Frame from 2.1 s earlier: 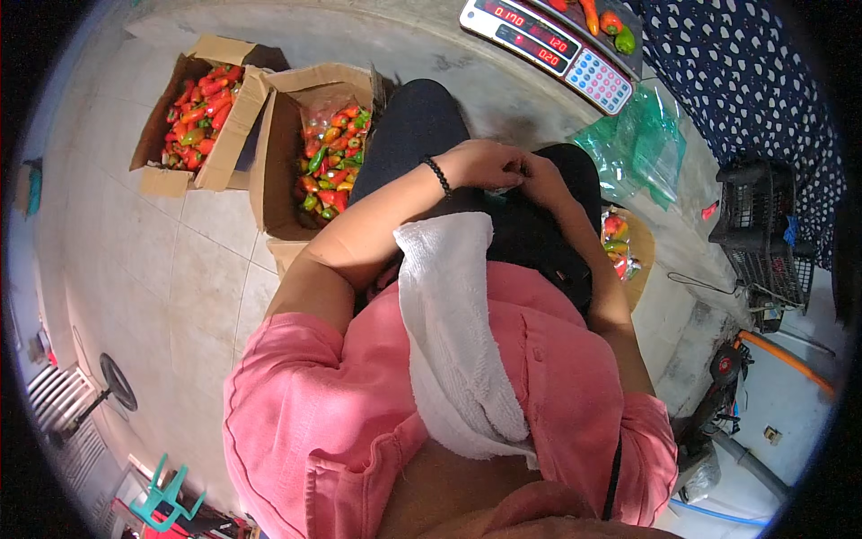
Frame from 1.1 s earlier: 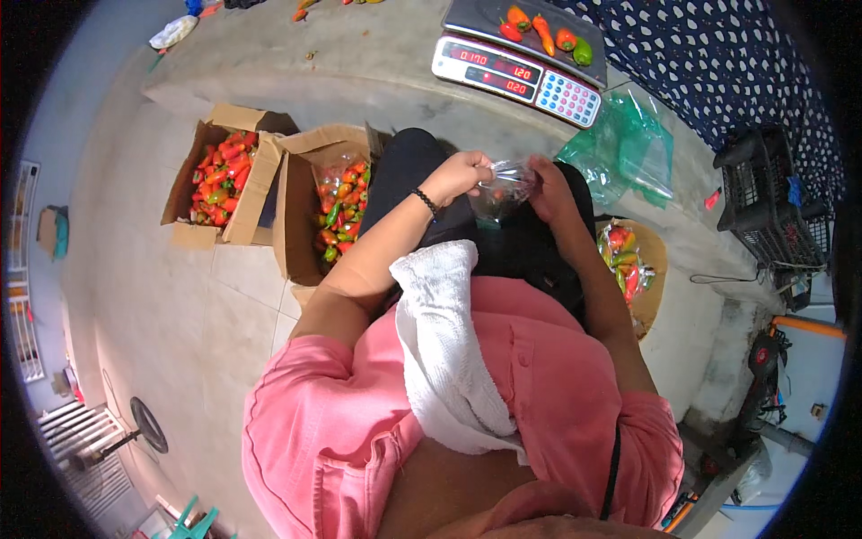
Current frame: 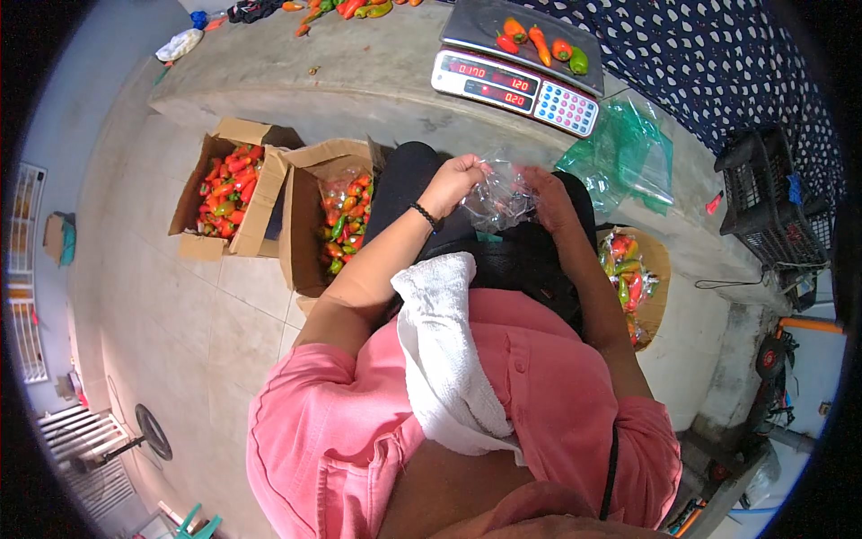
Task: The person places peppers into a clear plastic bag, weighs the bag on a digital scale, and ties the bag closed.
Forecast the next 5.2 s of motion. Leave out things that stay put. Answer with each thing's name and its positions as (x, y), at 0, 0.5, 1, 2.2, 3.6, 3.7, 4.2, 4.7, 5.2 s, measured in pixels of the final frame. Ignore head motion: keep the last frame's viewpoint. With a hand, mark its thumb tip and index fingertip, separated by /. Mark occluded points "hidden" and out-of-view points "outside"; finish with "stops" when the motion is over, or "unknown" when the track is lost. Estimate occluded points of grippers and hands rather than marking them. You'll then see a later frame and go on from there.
clear plastic bag: (498, 194) (499, 195) (507, 182) (510, 172) (527, 189) (530, 189) (532, 199) (532, 206) (519, 207)
left hand: (485, 173)/(488, 172) (484, 173)/(487, 171) (441, 136)/(466, 148) (428, 135)/(436, 137) (464, 154)/(456, 162) (470, 160)/(460, 168) (489, 180)/(474, 190) (479, 174)/(476, 185) (486, 182)/(469, 192)
right hand: (526, 174)/(517, 167) (519, 183)/(512, 184) (585, 165)/(579, 165) (611, 170)/(598, 168) (482, 199)/(479, 181) (482, 200)/(480, 181) (478, 204)/(479, 203) (498, 180)/(491, 182) (528, 167)/(519, 170)

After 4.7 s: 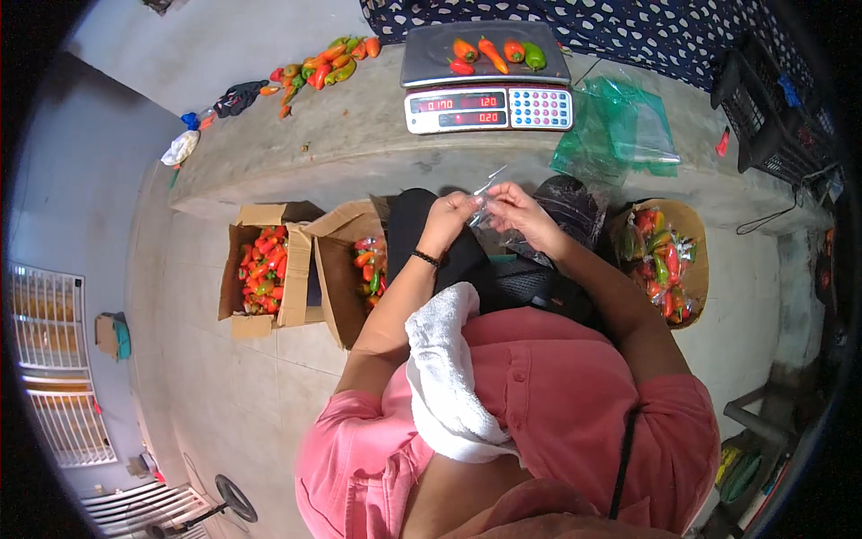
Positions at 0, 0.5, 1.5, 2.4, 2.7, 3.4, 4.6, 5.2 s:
clear plastic bag: (532, 216) (521, 221) (525, 229) (520, 229) (520, 231) (509, 236) (508, 206) (537, 232)
left hand: (474, 201)/(475, 212) (482, 207)/(470, 221) (488, 212)/(474, 225) (491, 221)/(483, 224) (490, 222)/(481, 226) (494, 226)/(488, 224) (463, 191)/(464, 194) (465, 200)/(470, 193)
right hand: (491, 203)/(486, 206) (517, 180)/(510, 185) (493, 210)/(492, 216) (494, 209)/(491, 217) (494, 210)/(493, 218) (494, 214)/(494, 220) (546, 167)/(544, 148) (602, 216)/(616, 196)

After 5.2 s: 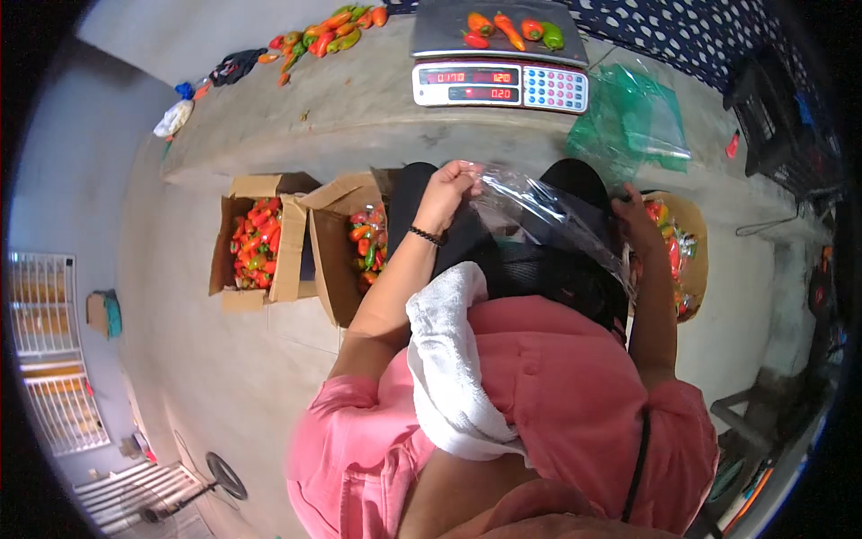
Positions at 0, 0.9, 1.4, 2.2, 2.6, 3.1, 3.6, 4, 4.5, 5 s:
clear plastic bag: (545, 216) (544, 205) (545, 201) (511, 168) (501, 177) (496, 180) (498, 174) (529, 168) (470, 170) (472, 173)
left hand: (473, 178)/(478, 171) (445, 159)/(448, 158) (450, 164)/(440, 152) (493, 175)/(485, 153) (491, 176)/(485, 144) (489, 161)/(489, 165) (493, 160)/(494, 167) (514, 203)/(516, 202) (453, 150)/(454, 150) (435, 148)/(450, 152)
right hand: (610, 204)/(624, 185) (630, 216)/(622, 202) (619, 194)/(613, 194) (516, 165)/(508, 162) (502, 179)/(500, 185) (506, 169)/(501, 174) (511, 162)/(508, 172) (570, 132)/(553, 134) (500, 210)/(501, 145) (514, 159)/(505, 157)

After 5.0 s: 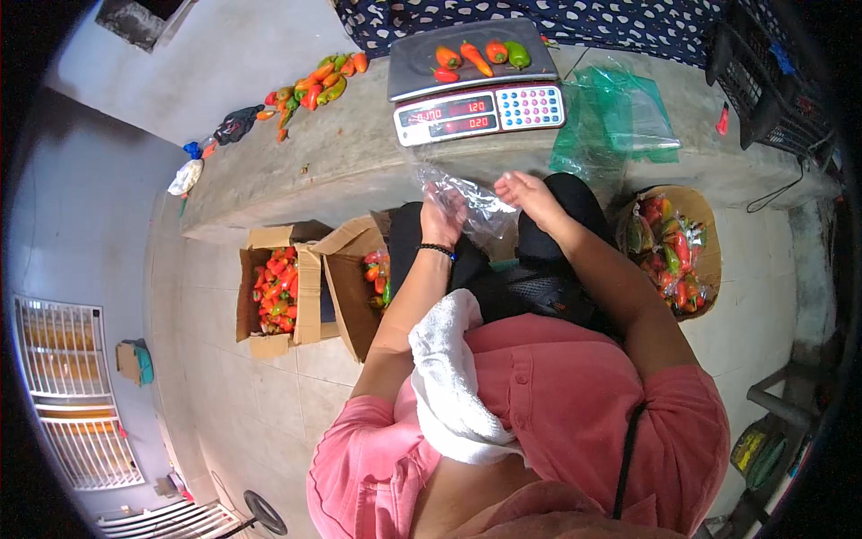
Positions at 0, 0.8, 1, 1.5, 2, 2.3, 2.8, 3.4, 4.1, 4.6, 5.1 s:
clear plastic bag: (466, 202) (463, 201) (461, 198) (470, 189) (458, 188) (460, 186) (464, 179) (513, 169) (532, 173) stops
left hand: (428, 183)/(444, 185) (427, 185)/(444, 184) (429, 184)/(448, 184) (440, 184)/(454, 187) (454, 189)/(448, 184) (448, 189)/(422, 182) (459, 191)/(429, 171) (480, 200)/(480, 192) (492, 212)/(495, 208) stops
right hand: (502, 183)/(495, 183) (490, 227)/(483, 174) (494, 201)/(485, 191) (504, 184)/(503, 188) (497, 197)/(498, 202) (497, 193)/(500, 199) (494, 206)/(506, 207) (493, 211)/(503, 209) (498, 224)/(503, 218) stops

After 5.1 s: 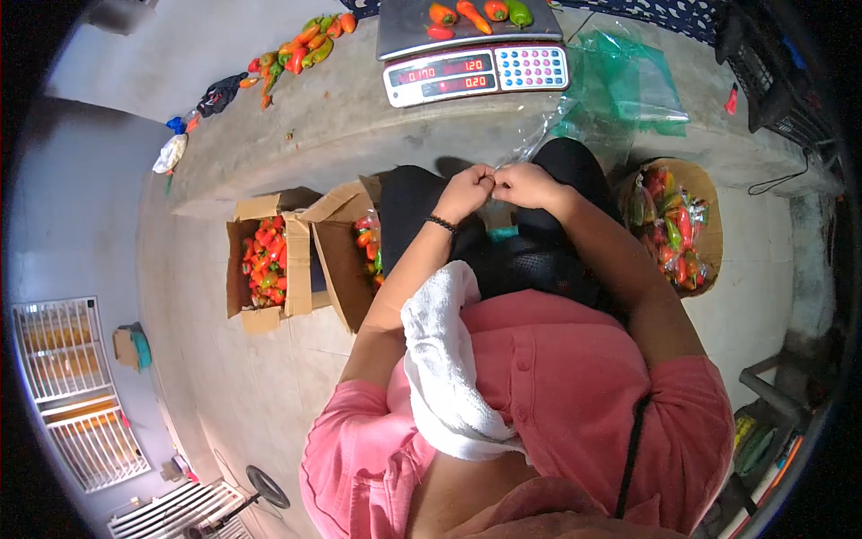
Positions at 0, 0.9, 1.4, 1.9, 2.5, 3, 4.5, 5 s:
clear plastic bag: (536, 135) (533, 136) (532, 133) (515, 140) (508, 144) (513, 144) (504, 192) (504, 192)
left hand: (489, 181)/(493, 179) (494, 185)/(497, 181) (495, 180)/(493, 177) (486, 162)/(487, 166) (468, 154)/(469, 153) (474, 156)/(467, 145) (491, 188)/(491, 180) (491, 188)/(493, 177)
right hand: (496, 195)/(499, 188) (498, 198)/(498, 188) (497, 193)/(500, 185) (495, 169)/(493, 175) (494, 170)/(490, 169) (494, 167)/(496, 173) (495, 186)/(494, 185) (495, 188)/(495, 184)

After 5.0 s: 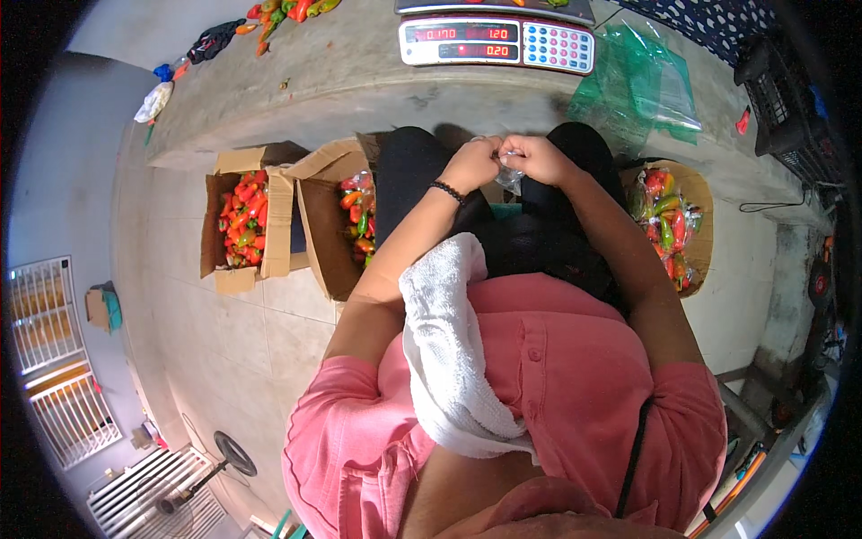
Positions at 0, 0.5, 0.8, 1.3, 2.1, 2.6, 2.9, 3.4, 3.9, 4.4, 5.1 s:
clear plastic bag: (510, 167) (511, 170) (511, 165) (512, 168) (510, 171) (503, 147) (509, 142) (500, 141) (509, 131) (494, 140) (499, 139)
left hand: (498, 161)/(501, 151) (497, 162)/(500, 154) (497, 161)/(501, 153) (497, 160)/(499, 153) (502, 165)/(506, 155) (499, 132)/(496, 124) (500, 137)/(501, 140) (482, 121)/(481, 122) (477, 125)/(476, 132) (455, 114)/(461, 118) (475, 124)/(477, 118)
right hand: (502, 162)/(502, 157) (502, 162)/(502, 159) (504, 161)/(503, 159) (506, 161)/(506, 159) (508, 163)/(503, 158) (509, 145)/(501, 144) (525, 118)/(514, 126) (510, 133)/(508, 137) (541, 107)/(534, 111) (500, 148)/(499, 151) (505, 139)/(501, 143)

